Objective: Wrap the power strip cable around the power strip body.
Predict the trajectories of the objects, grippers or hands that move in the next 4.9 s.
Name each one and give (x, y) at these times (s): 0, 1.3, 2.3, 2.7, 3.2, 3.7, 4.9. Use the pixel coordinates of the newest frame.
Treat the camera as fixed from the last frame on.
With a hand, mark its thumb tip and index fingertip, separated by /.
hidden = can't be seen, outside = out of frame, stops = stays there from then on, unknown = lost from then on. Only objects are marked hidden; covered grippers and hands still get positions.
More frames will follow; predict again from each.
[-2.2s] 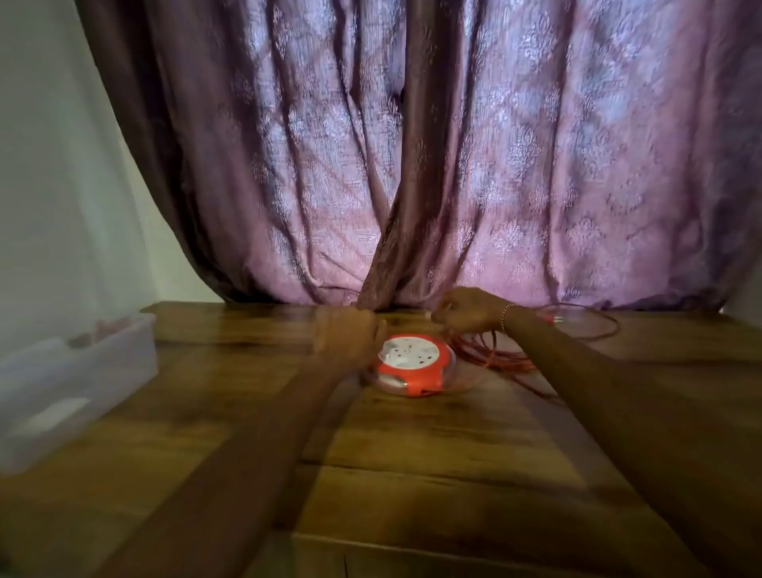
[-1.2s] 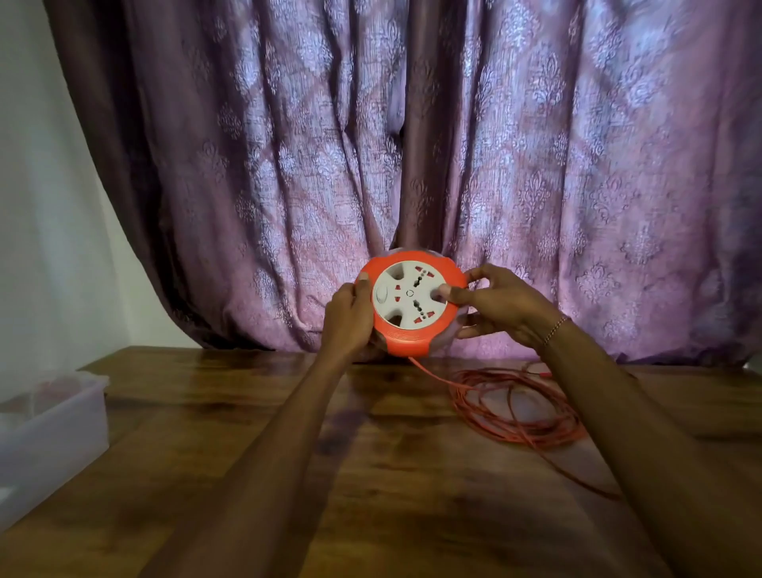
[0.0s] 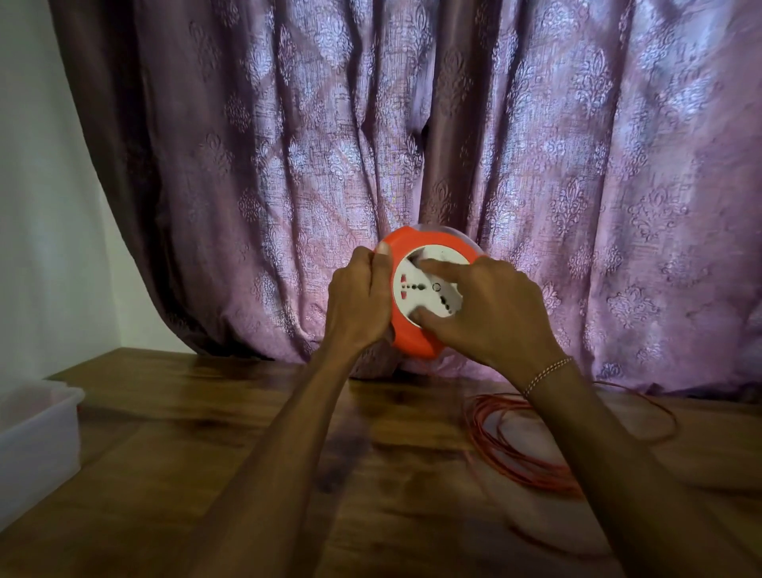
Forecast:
left hand: (383, 242)/(381, 276) (386, 230)/(383, 267) (389, 229)/(382, 265) (381, 226)/(381, 262) (391, 229)/(385, 262) (381, 224)/(380, 261) (377, 223)/(378, 260)
right hand: (414, 309)/(413, 256) (422, 270)/(446, 246) (411, 289)/(433, 236) (454, 285)/(428, 278) (443, 312)/(408, 275) (453, 268)/(441, 252) (444, 283)/(421, 269)

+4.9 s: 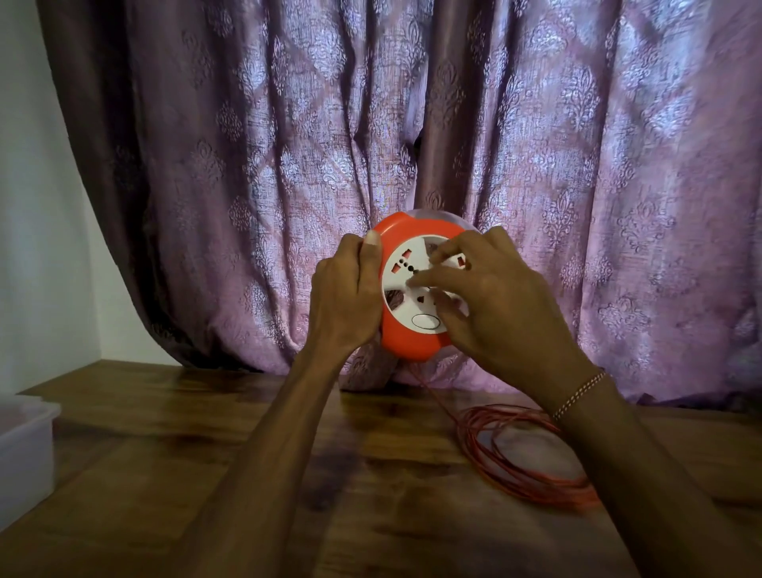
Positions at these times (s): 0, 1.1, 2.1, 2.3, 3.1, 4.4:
right hand: (440, 293)/(417, 278) (420, 284)/(433, 251) (422, 319)/(406, 261) (410, 291)/(441, 245) (445, 323)/(402, 293) (444, 319)/(398, 288)

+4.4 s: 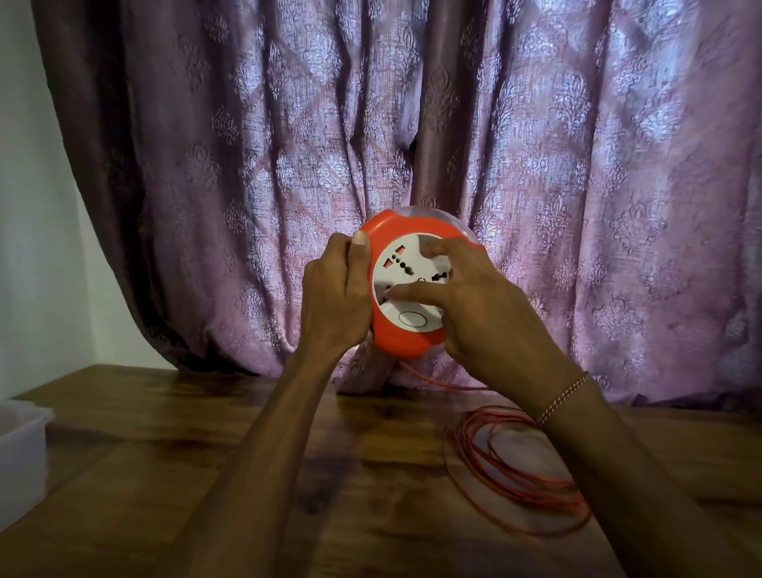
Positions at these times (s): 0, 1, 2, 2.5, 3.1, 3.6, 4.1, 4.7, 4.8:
right hand: (439, 321)/(393, 290) (447, 295)/(415, 284) (409, 283)/(438, 242) (450, 319)/(404, 295) (411, 277)/(440, 240) (445, 304)/(402, 285) (404, 284)/(433, 239) (453, 315)/(405, 285) (452, 303)/(405, 283)

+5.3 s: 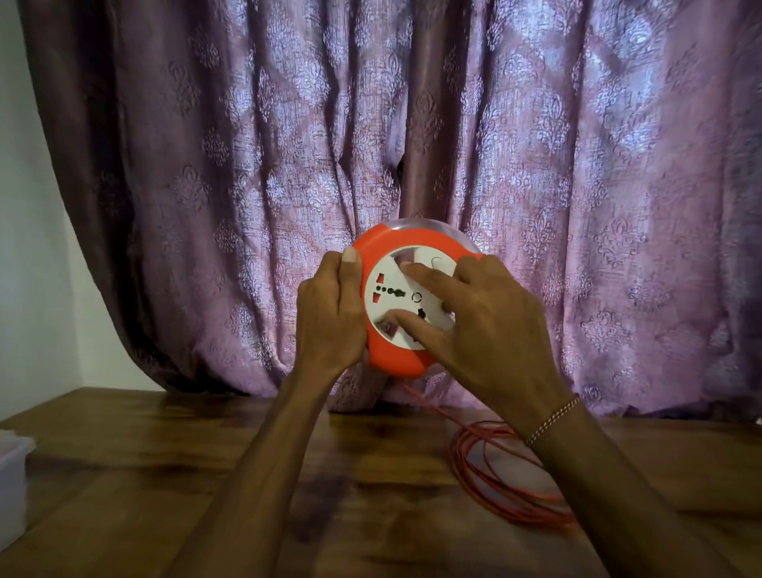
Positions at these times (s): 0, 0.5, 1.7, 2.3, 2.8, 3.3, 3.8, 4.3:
left hand: (349, 247)/(355, 285) (352, 246)/(356, 284) (365, 251)/(367, 289) stops
right hand: (395, 307)/(411, 261) (427, 332)/(389, 323) (446, 334)/(390, 313) (404, 296)/(423, 257) (440, 343)/(388, 312) (401, 298)/(430, 254) (438, 333)/(388, 302) (392, 312)/(418, 251)

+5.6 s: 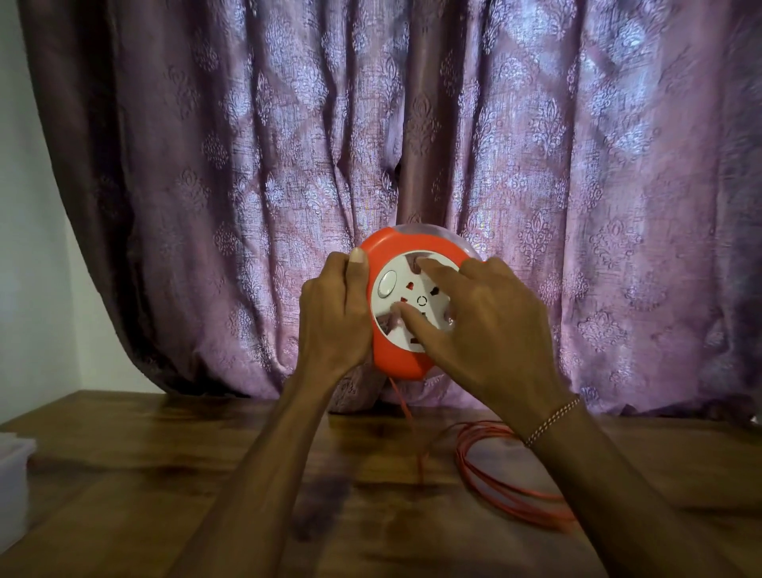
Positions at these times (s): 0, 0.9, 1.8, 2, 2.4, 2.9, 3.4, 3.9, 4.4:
right hand: (403, 301)/(423, 261) (393, 325)/(414, 265) (431, 345)/(382, 303) (433, 331)/(393, 299) (391, 313)/(419, 262) (440, 316)/(393, 285) (421, 324)/(395, 277) (409, 284)/(436, 261) (421, 339)/(390, 284)

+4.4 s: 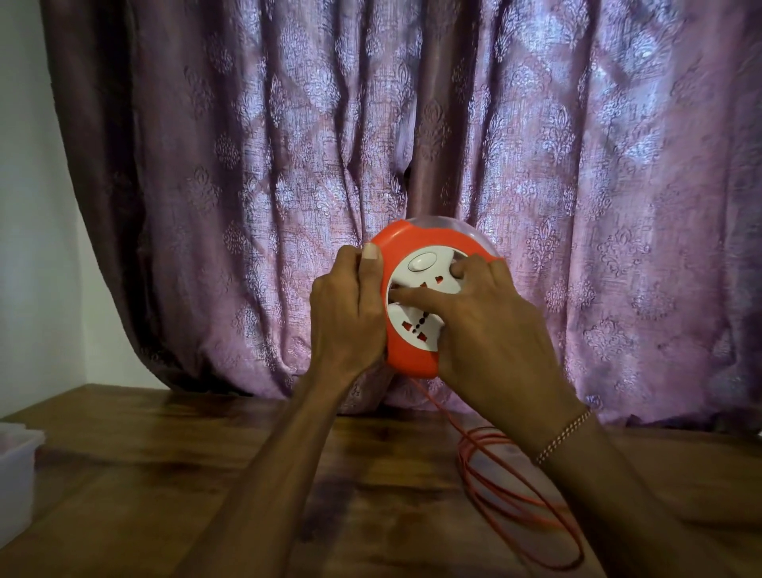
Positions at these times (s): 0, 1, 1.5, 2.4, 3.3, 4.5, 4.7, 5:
right hand: (430, 342)/(400, 287) (447, 325)/(398, 288) (443, 265)/(454, 265) (406, 306)/(433, 253) (446, 324)/(399, 284) (449, 317)/(399, 286) (425, 326)/(412, 267) (415, 282)/(449, 259)

